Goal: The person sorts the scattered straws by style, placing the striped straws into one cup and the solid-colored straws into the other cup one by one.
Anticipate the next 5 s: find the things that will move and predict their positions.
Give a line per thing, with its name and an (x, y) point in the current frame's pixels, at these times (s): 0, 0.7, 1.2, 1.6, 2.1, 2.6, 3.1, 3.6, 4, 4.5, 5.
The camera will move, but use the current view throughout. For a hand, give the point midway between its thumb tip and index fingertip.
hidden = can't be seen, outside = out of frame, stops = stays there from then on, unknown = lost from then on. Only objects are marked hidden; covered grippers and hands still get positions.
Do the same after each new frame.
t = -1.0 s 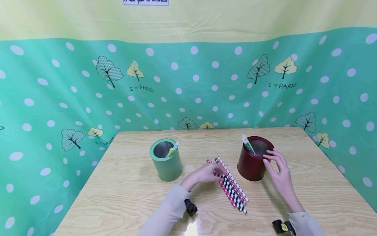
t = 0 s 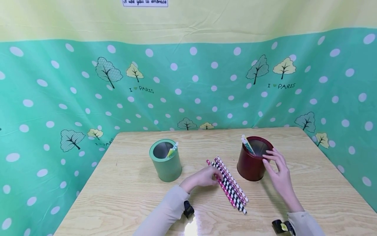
pink polka-dot straw: (221, 184) (219, 184) (217, 185) (217, 185) (217, 186) (219, 184) (221, 180) (222, 175) (223, 169) (225, 161) (225, 153)
left hand: (219, 184) (218, 185) (217, 187) (217, 188) (218, 190) (219, 188) (221, 184) (222, 178) (224, 172) (226, 163) (225, 154)

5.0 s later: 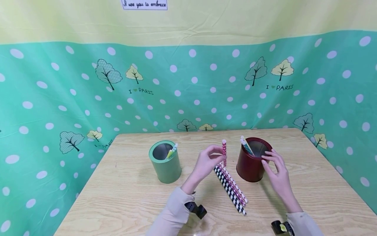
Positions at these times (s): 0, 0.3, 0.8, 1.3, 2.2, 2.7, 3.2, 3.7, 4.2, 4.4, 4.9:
pink polka-dot straw: (224, 153) (222, 148) (221, 142) (229, 138) (240, 138) (243, 138) (245, 139) (250, 147) stops
left hand: (224, 155) (222, 149) (220, 143) (228, 139) (238, 137) (241, 137) (243, 138) (237, 141) (231, 155) (230, 160) (228, 173)

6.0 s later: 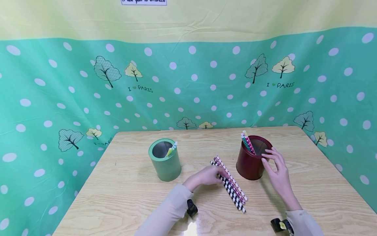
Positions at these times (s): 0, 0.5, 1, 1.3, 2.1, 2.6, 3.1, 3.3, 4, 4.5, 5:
black-and-white striped straw: (226, 186) (225, 186) (224, 186) (223, 187) (222, 187) (224, 185) (226, 181) (227, 179) (229, 175) (231, 169) (230, 162)
left hand: (224, 182) (222, 183) (221, 185) (221, 186) (220, 187) (220, 185) (223, 181) (224, 180) (227, 176) (228, 170) (228, 164)

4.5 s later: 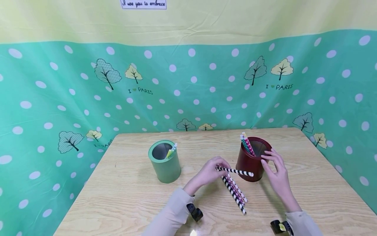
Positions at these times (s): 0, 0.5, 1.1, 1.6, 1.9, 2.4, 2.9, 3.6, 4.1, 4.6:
black-and-white striped straw: (230, 170) (230, 163) (228, 152) (230, 148) (232, 144) (236, 138) (241, 138) (244, 138) (245, 139) (245, 142)
left hand: (227, 172) (228, 165) (227, 155) (230, 151) (232, 148) (236, 141) (239, 138) (244, 140) (245, 141) (244, 143)

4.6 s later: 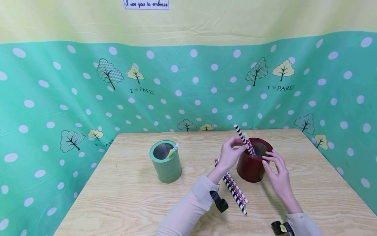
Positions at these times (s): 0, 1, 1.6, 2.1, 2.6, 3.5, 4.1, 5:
black-and-white striped straw: (246, 142) (252, 150) stops
left hand: (245, 143) (233, 158) (231, 169) (229, 176) (226, 180) (225, 182) (225, 184) (222, 188)

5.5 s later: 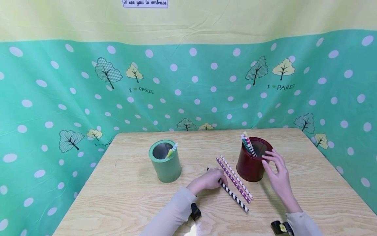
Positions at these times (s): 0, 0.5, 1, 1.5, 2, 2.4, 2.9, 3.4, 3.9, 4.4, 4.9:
black-and-white striped straw: (228, 190) (229, 183) (231, 177) (231, 168) (230, 156) (230, 147) (231, 137) (234, 130) (242, 133) (245, 133) (252, 149)
left hand: (222, 187) (224, 183) (227, 178) (228, 171) (228, 161) (229, 152) (232, 142) (236, 134) (242, 132) (247, 133) (248, 135)

